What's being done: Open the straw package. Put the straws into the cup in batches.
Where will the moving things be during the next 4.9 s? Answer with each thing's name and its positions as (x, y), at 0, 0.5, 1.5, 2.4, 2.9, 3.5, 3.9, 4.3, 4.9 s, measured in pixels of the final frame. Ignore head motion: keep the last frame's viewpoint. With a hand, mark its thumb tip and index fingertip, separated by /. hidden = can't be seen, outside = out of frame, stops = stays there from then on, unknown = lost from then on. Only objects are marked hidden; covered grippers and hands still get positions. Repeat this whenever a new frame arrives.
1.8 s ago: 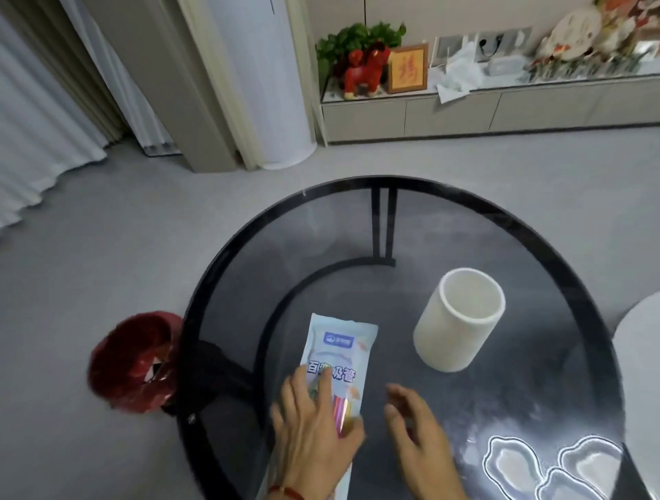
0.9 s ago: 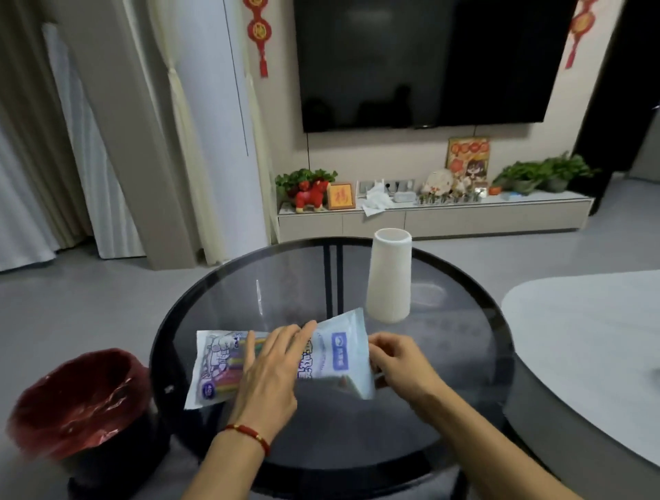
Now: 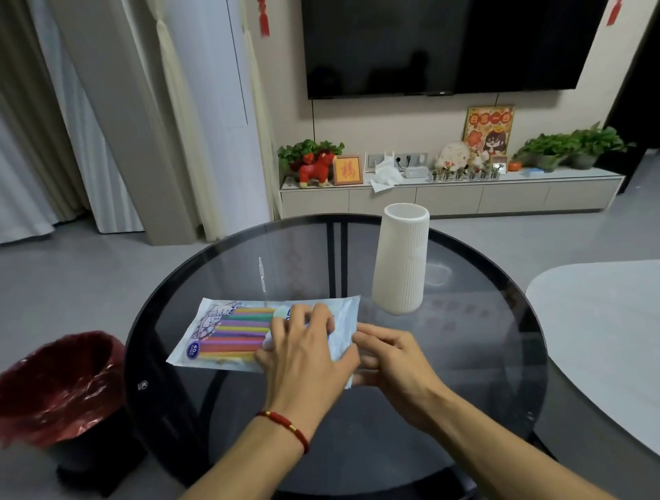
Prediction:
light blue straw package: (268, 335) (263, 336) (274, 346) (241, 375) (241, 378) (220, 385) (215, 391) (212, 392) (212, 396)
bunch of blue, green and yellow straws: hidden hidden hidden (343, 356) (360, 346) (375, 340) (395, 332) (417, 319) (427, 277)
left hand: (355, 342)/(332, 333) (343, 337)/(329, 349) (360, 400)/(344, 345) (327, 382)/(334, 309) (331, 396)/(341, 315) (336, 364)/(337, 341) (341, 357)/(333, 355) (345, 360)/(333, 361) (349, 376)/(340, 369)
right hand: (351, 332)/(330, 329) (343, 332)/(324, 328) (359, 377)/(365, 369) (350, 351)/(345, 349) (378, 332)/(378, 330) (416, 316)/(417, 311) (407, 302)/(378, 305) (384, 307)/(377, 322) (412, 284)/(422, 299)

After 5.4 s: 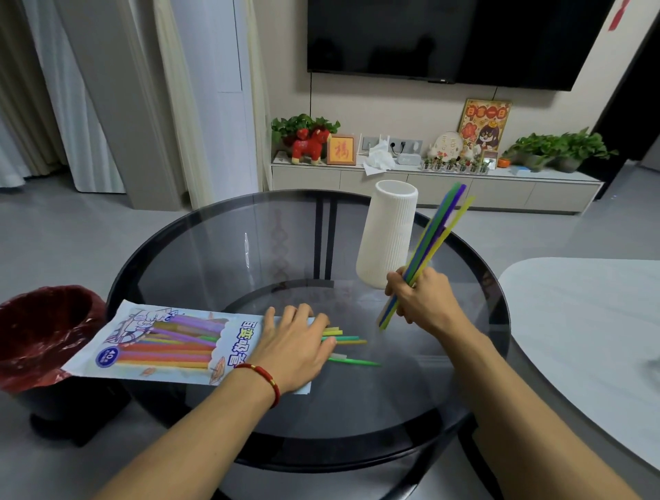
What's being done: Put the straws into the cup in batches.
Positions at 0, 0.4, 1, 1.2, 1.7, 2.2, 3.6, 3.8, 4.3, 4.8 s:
light blue straw package: (196, 346) (208, 348) (208, 348) (208, 348) (209, 343) (200, 345) stops
bunch of blue, green and yellow straws: (423, 256) (527, 181) (406, 177) (415, 174) stops
bunch of yellow, teal, orange and purple straws: (342, 337) (342, 337) (342, 337) (342, 337) (342, 337) (336, 329) (398, 297) (414, 279) (406, 238) (413, 255)
left hand: (331, 334)/(324, 329) (344, 315)/(341, 307) (341, 329)/(335, 309) (347, 379)/(335, 304) (329, 380)/(321, 291) (331, 355)/(319, 312) (324, 326)/(318, 327) (331, 331)/(323, 326) (332, 338)/(328, 332) (333, 337)/(328, 336)
right hand: (396, 274)/(392, 294) (453, 178)/(444, 187) (392, 163)/(399, 176) (423, 150)/(438, 149) (338, 324)/(335, 308) (352, 323)/(347, 320) (348, 289)/(342, 305) (380, 274)/(370, 293) (383, 260)/(391, 273) (375, 287)/(380, 297)

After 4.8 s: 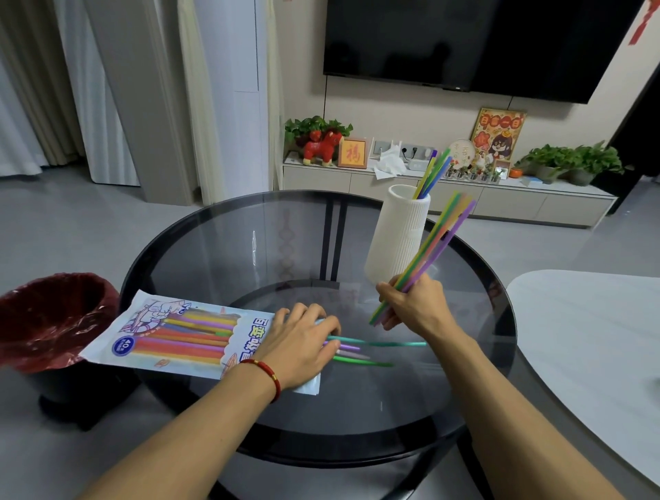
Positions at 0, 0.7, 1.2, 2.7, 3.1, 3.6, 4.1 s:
bunch of yellow, teal, orange and purple straws: (424, 259) (551, 173) (450, 132) hidden hidden hidden hidden
bunch of green, teal and lilac straws: (363, 353) (363, 353) (363, 353) (334, 338) (368, 332) (402, 343) (405, 297)
left hand: (339, 337)/(334, 335) (351, 328)/(348, 316) (364, 322)/(361, 307) (333, 374)/(328, 287) (331, 365)/(324, 304) (351, 344)/(336, 347) (363, 325)/(352, 327)
right hand: (383, 289)/(387, 300) (461, 174)/(465, 181) (418, 174)/(422, 184) (325, 341)/(343, 341) (367, 336)/(387, 340) (370, 339)/(374, 326) (364, 292)/(360, 319)

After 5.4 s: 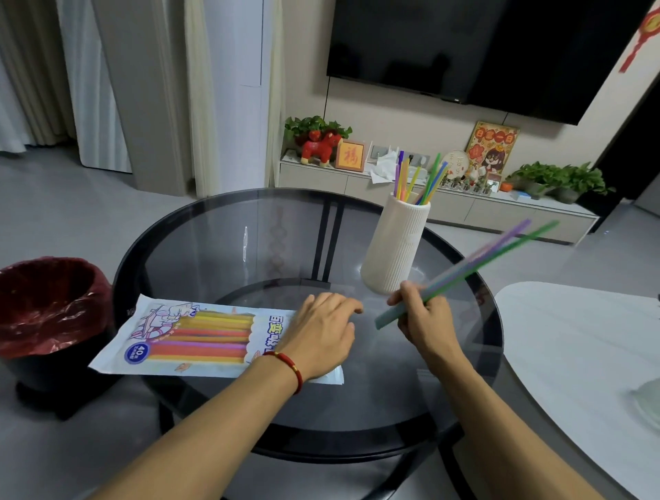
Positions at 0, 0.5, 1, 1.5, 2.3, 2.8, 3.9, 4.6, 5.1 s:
light blue straw package: (222, 340) (222, 340) (222, 340) (222, 340) (223, 342) (233, 299) (204, 323) stops
bunch of green, teal and lilac straws: (464, 270) (542, 168) (457, 155) (430, 177) (423, 187) (423, 187) hidden hidden hidden
bunch of orange and purple straws: hidden hidden hidden hidden hidden hidden (335, 324) (400, 303) (414, 273)
left hand: (351, 319)/(360, 306) (341, 313)/(352, 290) (339, 309)/(347, 262) (334, 313)/(343, 261) (332, 394)/(333, 298) (294, 340)/(341, 290) (323, 330)/(324, 318) (336, 331)/(329, 331) (331, 335)/(329, 333)
right hand: (403, 288)/(394, 311) (466, 162)/(445, 179) (426, 165)/(433, 186) (424, 142)/(440, 159) (418, 199)/(417, 181) (358, 313)/(341, 328) (355, 325)/(351, 319) (371, 291)/(361, 313) (391, 279)/(396, 300)

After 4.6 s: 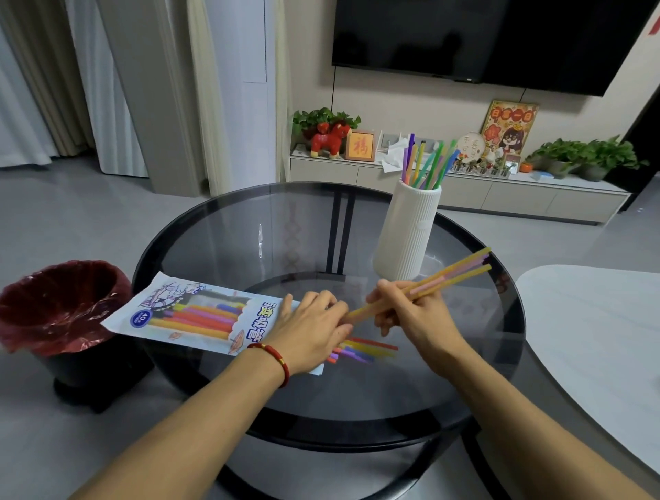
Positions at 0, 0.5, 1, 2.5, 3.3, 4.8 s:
light blue straw package: (220, 321) (215, 322) (227, 320) (227, 320) (236, 315) (236, 314)
bunch of orange and purple straws: (412, 292) (427, 261) (494, 222) (415, 172) (427, 171) hidden
bunch of yellow, orange, blue and purple straws: (366, 349) (366, 349) (366, 349) (366, 349) (352, 329) (412, 279)
left hand: (348, 322)/(341, 322) (343, 326)/(341, 324) (351, 313)/(354, 307) (357, 320)/(351, 297) (343, 361)/(344, 290) (350, 312)/(354, 306)
right hand: (382, 280)/(372, 303) (402, 267)/(409, 289) (437, 217)/(428, 229) (426, 149)/(435, 127) (347, 325)/(366, 330) (355, 296)/(360, 318)

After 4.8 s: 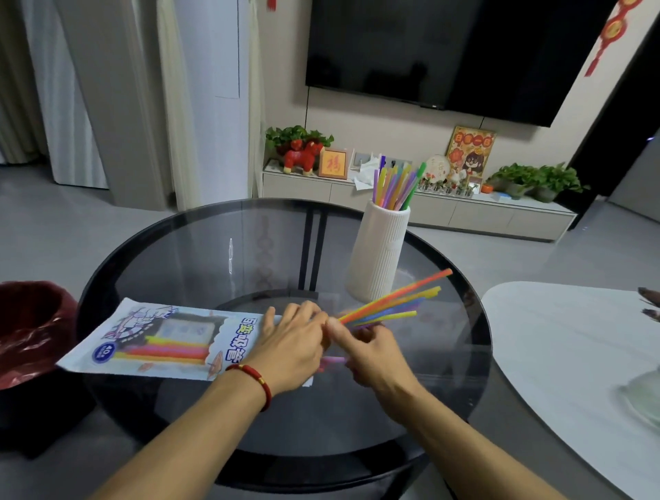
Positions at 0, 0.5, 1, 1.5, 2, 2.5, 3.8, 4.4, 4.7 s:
light blue straw package: (194, 343) (168, 348) (175, 350) (175, 350) (175, 350) (175, 350) (175, 350) (175, 350) (184, 350)
bunch of yellow, orange, blue and purple straws: (379, 307) (427, 268) (409, 271) (421, 269) (417, 282) (485, 237) (400, 185) (394, 192) (394, 192)
left hand: (320, 335)/(324, 329) (318, 349)/(313, 320) (320, 353)/(316, 326) (320, 353)/(317, 327) (321, 348)/(317, 324) (326, 310)/(329, 295) (332, 306)/(336, 289) (331, 334)/(326, 306) (301, 423)/(296, 320)
right hand: (325, 319)/(330, 343) (414, 262)/(403, 287) (386, 279)/(389, 302) (398, 271)/(388, 296) (382, 294)/(381, 307) (421, 232)/(411, 245) (390, 159)/(407, 134) (391, 160)/(397, 144) (360, 284)/(355, 278)

